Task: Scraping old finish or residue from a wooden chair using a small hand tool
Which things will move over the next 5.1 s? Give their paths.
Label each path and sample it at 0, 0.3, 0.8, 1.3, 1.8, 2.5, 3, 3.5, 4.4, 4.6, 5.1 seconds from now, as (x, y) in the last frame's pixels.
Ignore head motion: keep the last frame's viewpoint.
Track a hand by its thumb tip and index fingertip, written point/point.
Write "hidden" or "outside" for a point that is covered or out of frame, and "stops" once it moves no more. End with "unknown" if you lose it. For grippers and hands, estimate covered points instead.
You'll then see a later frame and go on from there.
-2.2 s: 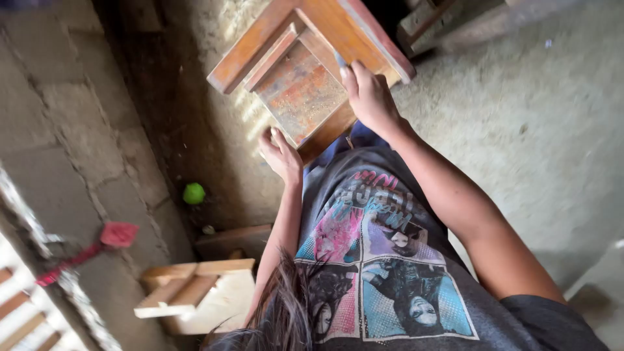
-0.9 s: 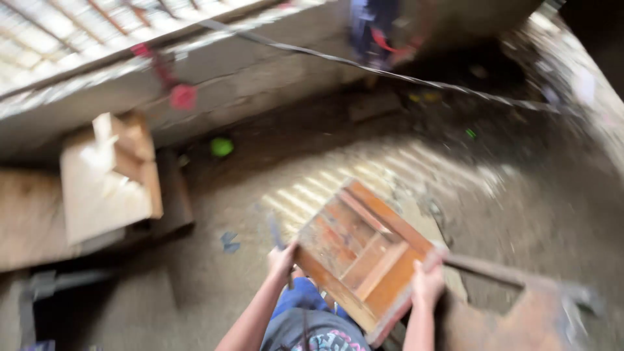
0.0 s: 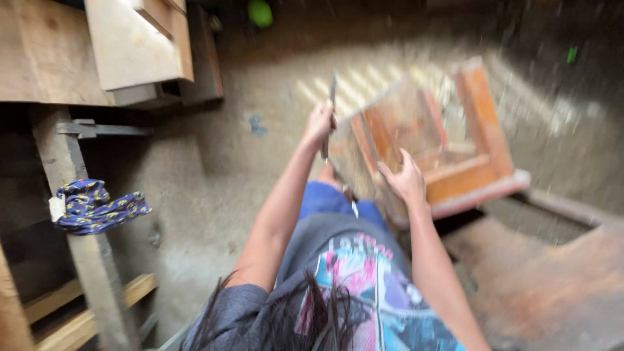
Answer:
small wooden chair: (429, 156) (432, 146) (437, 160) stops
knife with wooden handle: (329, 117) (338, 107) (345, 116) (350, 129) (357, 142) (348, 111) (345, 127) (353, 146) (353, 152) (344, 122) (351, 140)
left hand: (329, 102)/(332, 114) (343, 104)/(342, 107) (366, 108)/(352, 110) (370, 120)/(358, 127) (378, 143)/(365, 140) (366, 107)/(354, 110) (359, 121)/(356, 119) (373, 147)/(364, 145) (369, 149)/(362, 146) (362, 116)/(352, 120) (367, 134)/(358, 137)
right hand: (379, 165)/(401, 149) (379, 164)/(401, 150) (478, 181)/(508, 203) (481, 182)/(497, 199) (481, 182)/(495, 196) (481, 181)/(498, 198) (479, 180)/(496, 197) (478, 181)/(495, 198) (478, 181)/(495, 198) (477, 180)/(493, 195) (480, 179)/(494, 191)

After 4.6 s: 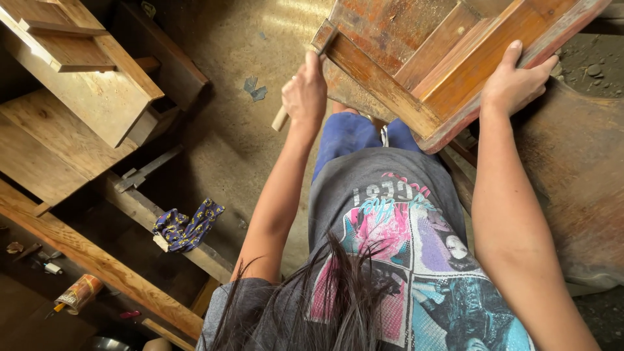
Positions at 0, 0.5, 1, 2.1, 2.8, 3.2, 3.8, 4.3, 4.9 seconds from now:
knife with wooden handle: (305, 78) (324, 94) (334, 106) (290, 90) (293, 92) (294, 97) (302, 104) (297, 100) (302, 102)
left hand: (320, 59)/(313, 69) (338, 77)/(330, 86) (355, 93)/(342, 97) (312, 57)/(301, 73) (320, 60)/(308, 77) (320, 63)/(310, 81) (332, 75)/(319, 87) (320, 70)/(315, 82) (330, 72)/(320, 88)

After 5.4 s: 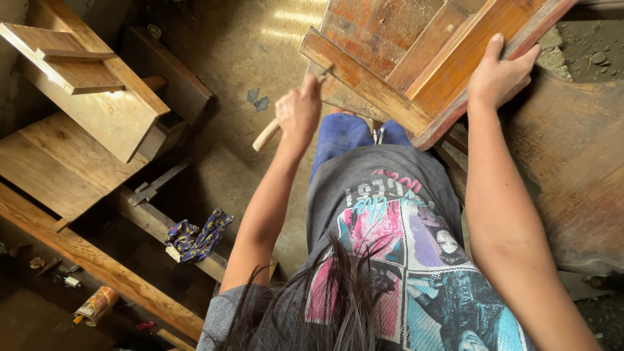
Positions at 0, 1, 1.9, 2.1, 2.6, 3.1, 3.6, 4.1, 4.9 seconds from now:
knife with wooden handle: (293, 107) (285, 107) (289, 107) (284, 102) (286, 95) (294, 102) (314, 114) (329, 125) (309, 108)
left hand: (319, 77)/(313, 94) (310, 77)/(303, 95) (316, 77)/(308, 96) (307, 69)/(298, 87) (307, 65)/(298, 86) (318, 68)/(315, 90) (346, 88)/(332, 98) (356, 101)/(345, 111) (327, 79)/(318, 93)
right hand: (503, 37)/(539, 43) (501, 38)/(538, 41) (502, 40)/(535, 44) (502, 39)/(536, 45) (503, 38)/(534, 43) (504, 37)/(525, 39) (503, 37)/(524, 41) (506, 38)/(530, 39) (504, 38)/(523, 41)

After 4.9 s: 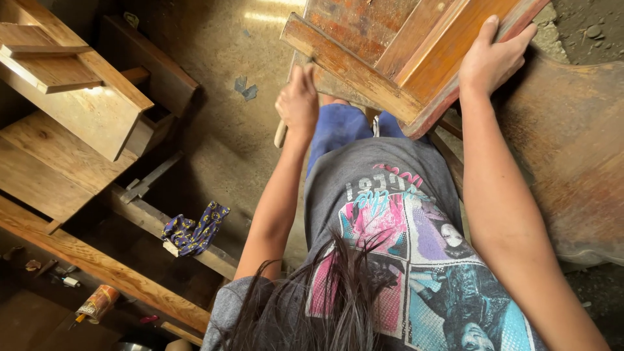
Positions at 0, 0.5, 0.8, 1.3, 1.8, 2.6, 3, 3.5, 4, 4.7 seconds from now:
small wooden chair: (422, 41) (420, 47) (421, 43) (423, 43) (425, 40) (433, 31) (429, 31) (429, 33) (428, 35) (429, 28)
knife with wooden handle: (294, 100) (299, 100) (333, 118) (347, 121) (328, 112) (263, 76) (265, 73) (269, 77) (267, 78) (295, 95)
left hand: (312, 69)/(303, 85) (327, 67)/(314, 79) (364, 100)/(351, 102) (383, 106)/(370, 108) (358, 92)/(346, 95) (285, 41)/(276, 57) (285, 35)/(275, 51) (290, 40)/(279, 56) (292, 39)/(282, 57) (323, 68)/(322, 73)
right hand: (496, 19)/(516, 21) (492, 21)/(514, 25) (498, 19)/(523, 20) (500, 20)/(534, 19) (501, 19)/(527, 18) (499, 20)/(534, 22) stops

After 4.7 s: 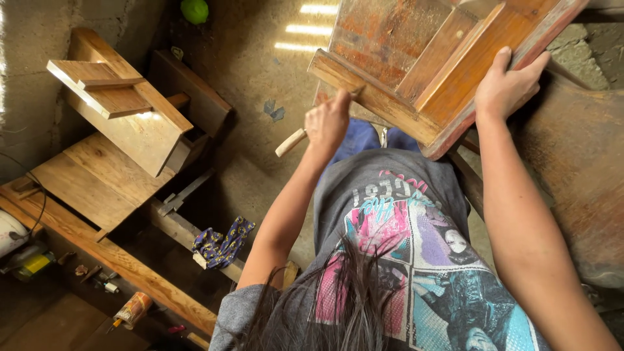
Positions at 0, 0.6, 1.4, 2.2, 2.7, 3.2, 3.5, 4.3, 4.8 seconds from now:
knife with wooden handle: (320, 121) (299, 115) (315, 123) (292, 106) (296, 109) (304, 116) (324, 127) (323, 128) (330, 130)
left hand: (346, 97)/(344, 102) (317, 81)/(314, 93) (336, 93)/(333, 105) (313, 75)/(303, 88) (315, 79)/(306, 92) (325, 83)/(318, 97) (348, 97)/(342, 107) (341, 102)/(340, 107) (352, 103)/(353, 105)
right hand: (509, 51)/(547, 52) (510, 52)/(545, 50) (511, 51)/(548, 51) (511, 53)/(544, 52) (513, 51)/(534, 51) (509, 52)/(544, 51) stops

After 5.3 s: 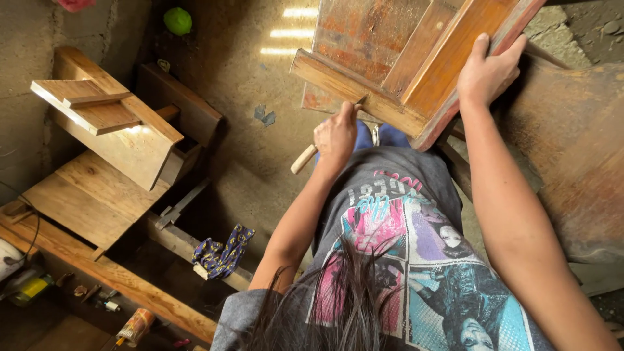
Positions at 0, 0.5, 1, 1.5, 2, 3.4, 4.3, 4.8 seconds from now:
small wooden chair: (425, 52) (425, 52) (426, 52) (425, 52) (425, 52) (346, 61) (334, 78) (376, 63)
knife with wooden handle: (330, 135) (335, 134) (317, 134) (310, 130) (282, 111) (310, 101) (306, 80) (332, 96)
left hand: (358, 108)/(347, 117) (361, 113)/(352, 122) (332, 107)/(333, 108) (324, 102)/(324, 105) (296, 73)/(291, 89) (250, 91)/(261, 77) (269, 81)/(287, 86) (281, 126)/(286, 129)
right hand: (487, 36)/(521, 33) (489, 35)/(511, 34) (489, 36)/(521, 33) (489, 35)/(525, 32) (488, 37)/(520, 34) (309, 99)/(313, 115) (305, 87)/(309, 83) (315, 82)/(323, 80)

